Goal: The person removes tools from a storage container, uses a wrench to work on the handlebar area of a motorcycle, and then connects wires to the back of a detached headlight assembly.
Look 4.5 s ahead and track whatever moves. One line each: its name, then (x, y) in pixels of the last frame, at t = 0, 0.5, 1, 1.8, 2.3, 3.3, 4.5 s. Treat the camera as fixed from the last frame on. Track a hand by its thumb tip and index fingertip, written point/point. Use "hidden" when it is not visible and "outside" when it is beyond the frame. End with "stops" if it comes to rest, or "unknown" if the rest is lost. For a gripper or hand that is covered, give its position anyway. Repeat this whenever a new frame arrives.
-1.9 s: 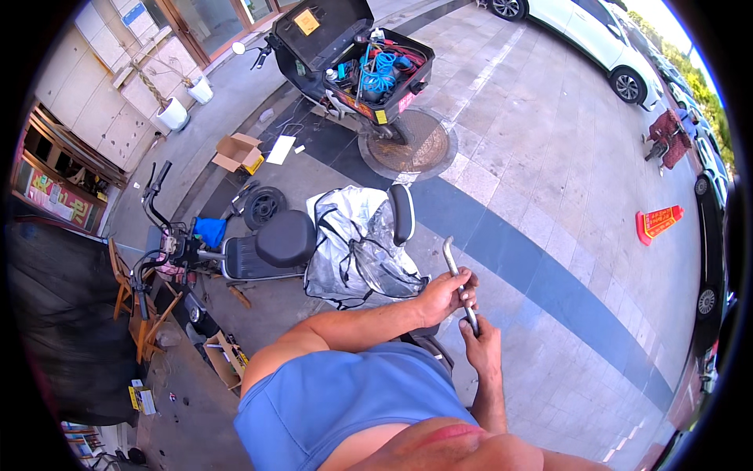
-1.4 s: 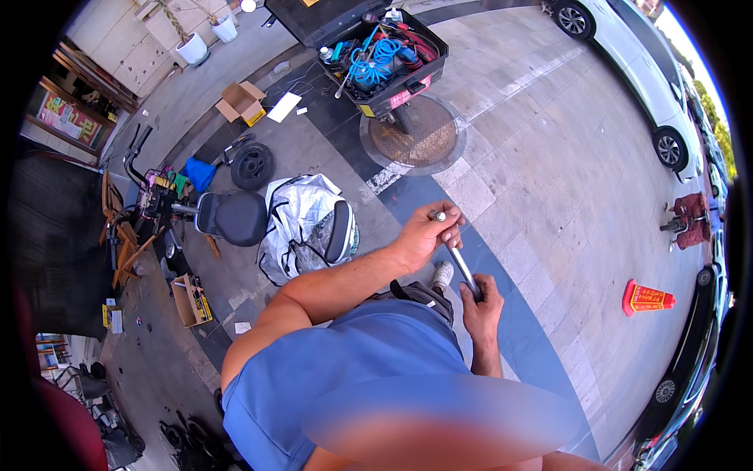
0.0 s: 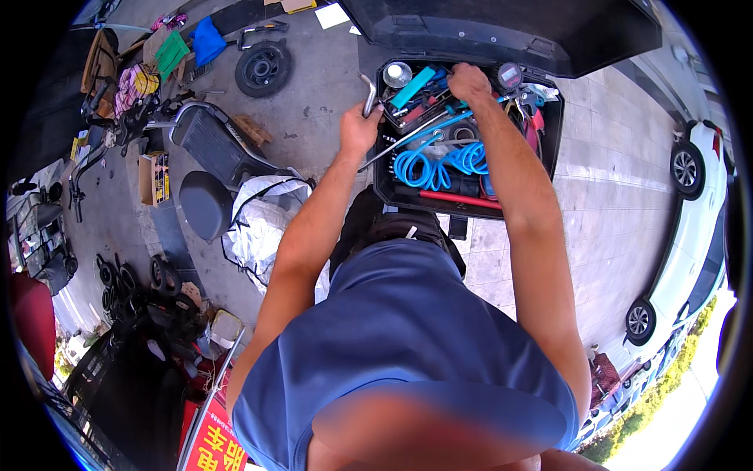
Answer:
L-shaped steel socket wrench: (368, 101) (355, 107) (404, 199) (415, 189) (435, 185) (384, 212) (424, 171)
small tool tray with teal case: (419, 97) (429, 93) (444, 205) (463, 193) (480, 190) (432, 218) (465, 183)
blue multimeter with red leads: hidden (491, 181) (491, 181) (511, 172) (534, 157) (614, 212) (533, 146)
left hand: (380, 104)/(378, 105) (382, 110)/(377, 103) (405, 205)/(407, 189) (422, 197)/(425, 167) (437, 196)/(437, 171) (391, 232)/(388, 206) (424, 187)/(423, 163)
right hand: (454, 73)/(457, 71) (479, 74)/(480, 66) (478, 207)/(477, 197) (507, 176)/(515, 153) (535, 145)/(526, 130) (620, 177)/(597, 161) (534, 130)/(531, 118)

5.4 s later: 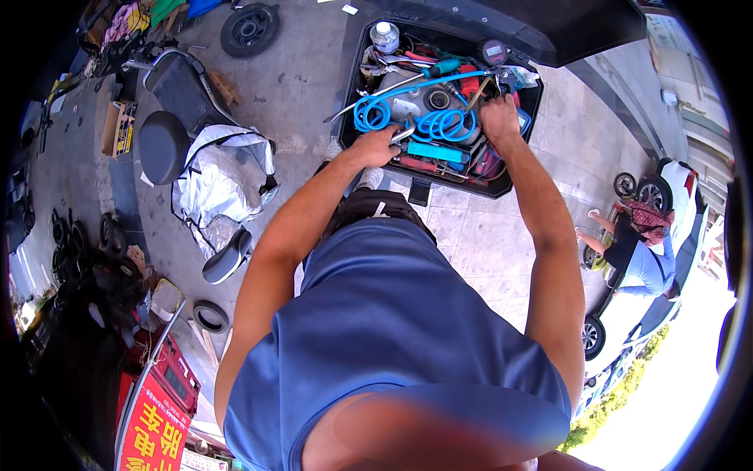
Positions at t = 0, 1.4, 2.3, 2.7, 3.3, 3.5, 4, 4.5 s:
L-shaped steel socket wrench: (394, 138) (414, 151) (331, 96) (298, 76) (271, 93) (289, 86) (456, 101) (449, 109)
long chrome ratchet wrench: hidden hidden (393, 90) (432, 58) (442, 55) stops
left hand: (398, 151)/(398, 128) (409, 163)/(409, 147) (335, 97)/(332, 93) (314, 75)/(314, 79) (287, 90)/(291, 91) (294, 57)/(311, 58) (362, 99)/(374, 89) (375, 121)/(371, 122)
right hand: (489, 113)/(490, 112) (460, 170)/(463, 139) (407, 83)/(408, 75) (458, 65)/(465, 56) (485, 63)/(491, 56) (413, 61)/(423, 41) (453, 120)/(461, 116) (431, 123)/(436, 128)

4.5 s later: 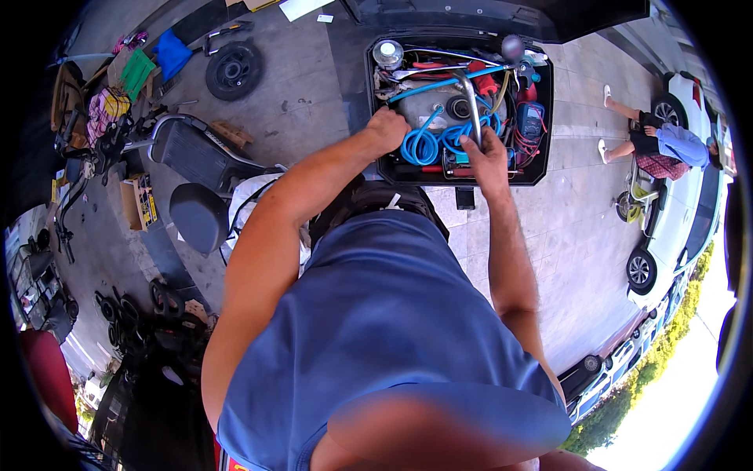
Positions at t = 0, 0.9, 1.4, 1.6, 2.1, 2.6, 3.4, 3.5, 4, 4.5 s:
L-shaped steel socket wrench: (474, 118) (429, 124) (459, 127) (475, 140) (314, 143) (261, 203) (272, 203) (275, 203) (274, 213) (297, 164)
wrench set in holder: hidden (392, 155) (415, 67) (452, 53) (459, 44) stops
left hand: (402, 138)/(397, 138) (379, 143)/(382, 139) (369, 74)/(378, 64) (435, 37)/(436, 27) (298, 103)/(313, 107) (244, 174)/(254, 180) (273, 176)/(274, 183) (277, 177)/(277, 184) (274, 186)/(274, 192) (331, 179)/(325, 149)
right hand: (462, 136)/(467, 139) (445, 148)/(446, 134) (444, 147)/(447, 142) (461, 158)/(460, 149) (353, 160)/(351, 137) (388, 128)/(387, 130) (398, 121)/(387, 123) (399, 118)/(389, 122) (396, 124)/(392, 124) (345, 162)/(339, 165)

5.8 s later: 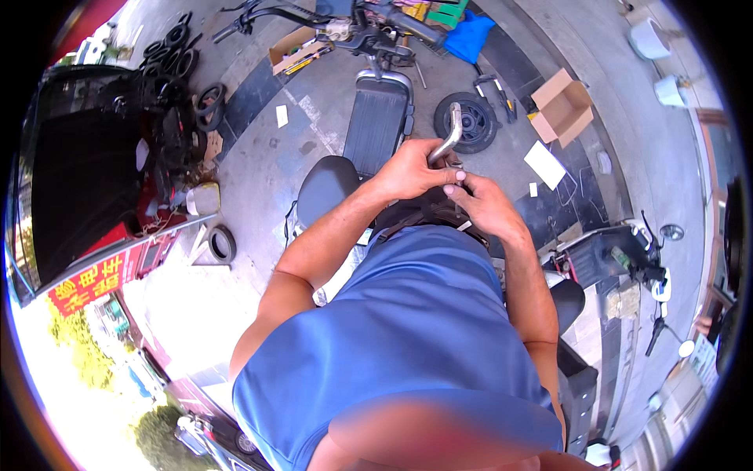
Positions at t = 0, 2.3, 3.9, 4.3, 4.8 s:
L-shaped steel socket wrench: (447, 141) (299, 22) (305, 13) (285, 51) (308, 49)
left hand: (458, 174)/(450, 161) (314, 25)/(292, 32) (345, 19)/(350, 24) (342, 18)/(339, 14) (342, 22)/(337, 20)
right hand: (448, 187)/(451, 181) (464, 335)/(466, 336) (250, 21)/(253, 16) (244, 49)/(255, 48) (262, 32)/(264, 37)

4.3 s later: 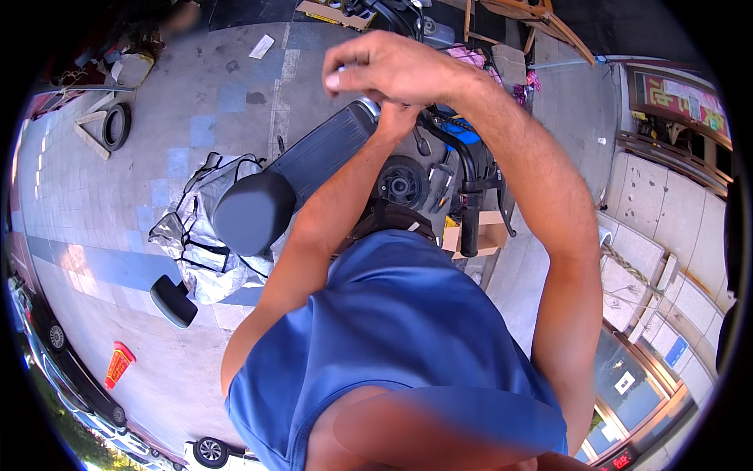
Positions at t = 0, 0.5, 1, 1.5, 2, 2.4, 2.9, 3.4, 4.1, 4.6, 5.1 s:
L-shaped steel socket wrench: (353, 85) (376, 120) (408, 94) (436, 109) (393, 106) (403, 105) (433, 93) (426, 58) (448, 115) (460, 156) (453, 113)
steel socket bit: hidden hidden hidden (460, 130) (430, 115) (441, 122) (463, 120) (458, 97) (450, 66) (446, 73) (464, 69)
black electric scooter handlebar: (418, 108) (418, 108) (418, 108) (419, 101) (414, 96) (412, 98) (406, 96) (395, 103) (393, 115) (386, 118) (392, 114)
left hand: (426, 92)/(429, 83) (421, 93)/(418, 81) (406, 111)/(373, 87) (422, 113)/(414, 91) (374, 119)/(378, 95) (406, 101)/(379, 82) (436, 100)/(431, 78) (428, 93)/(437, 84) (447, 149)/(470, 141) (460, 164)/(475, 165) (463, 135)/(482, 138)
right hand: (334, 79)/(341, 81) (383, 119)/(373, 111) (397, 111)/(420, 110) (452, 231)/(493, 201) (456, 215)/(472, 191) (459, 217)/(472, 192) (449, 229)/(474, 195) (448, 227)/(472, 205) (445, 232)/(467, 222) (407, 242)/(429, 234) (438, 237)/(462, 221)

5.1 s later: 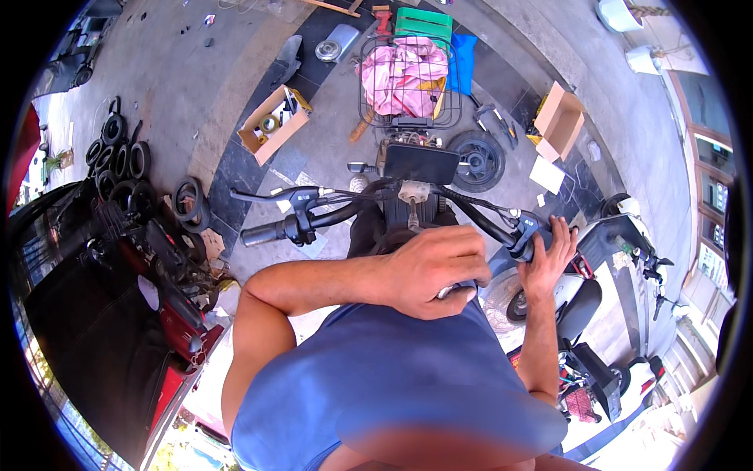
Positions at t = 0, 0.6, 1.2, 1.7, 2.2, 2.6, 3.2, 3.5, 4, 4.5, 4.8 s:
L-shaped steel socket wrench: (447, 287) (399, 286) (394, 302) (410, 297) (429, 281) (439, 267) (432, 255) (422, 252) (384, 296) (368, 308) (378, 308)
steel socket bit: (413, 218) (386, 225) (359, 231) (378, 233) (405, 223) (409, 222) (411, 216) (411, 216) (405, 226) (399, 236) (396, 242)
black electric scooter handlebar: (413, 192) (385, 197) (373, 205) (388, 202) (408, 192) (408, 192) (413, 192) (412, 193) (392, 203) (382, 206) (390, 208)
left hand: (468, 290)/(481, 281) (424, 282)/(427, 265) (419, 292)/(418, 281) (435, 291)/(439, 277) (458, 307)/(471, 296) (466, 321)/(481, 310) (460, 322)/(476, 311) (446, 314)/(460, 304) (413, 311)/(416, 298) (398, 313)/(397, 304) (405, 319)/(401, 308)
right hand: (530, 255)/(536, 233) (494, 137)/(482, 130) (456, 116)/(442, 114) (509, 146)/(494, 136) (529, 249)/(534, 232) (523, 259)/(529, 248) (527, 255)/(535, 246) (537, 238)/(542, 222) (488, 136)/(480, 131) (459, 121)/(437, 114) (451, 114)/(432, 111)

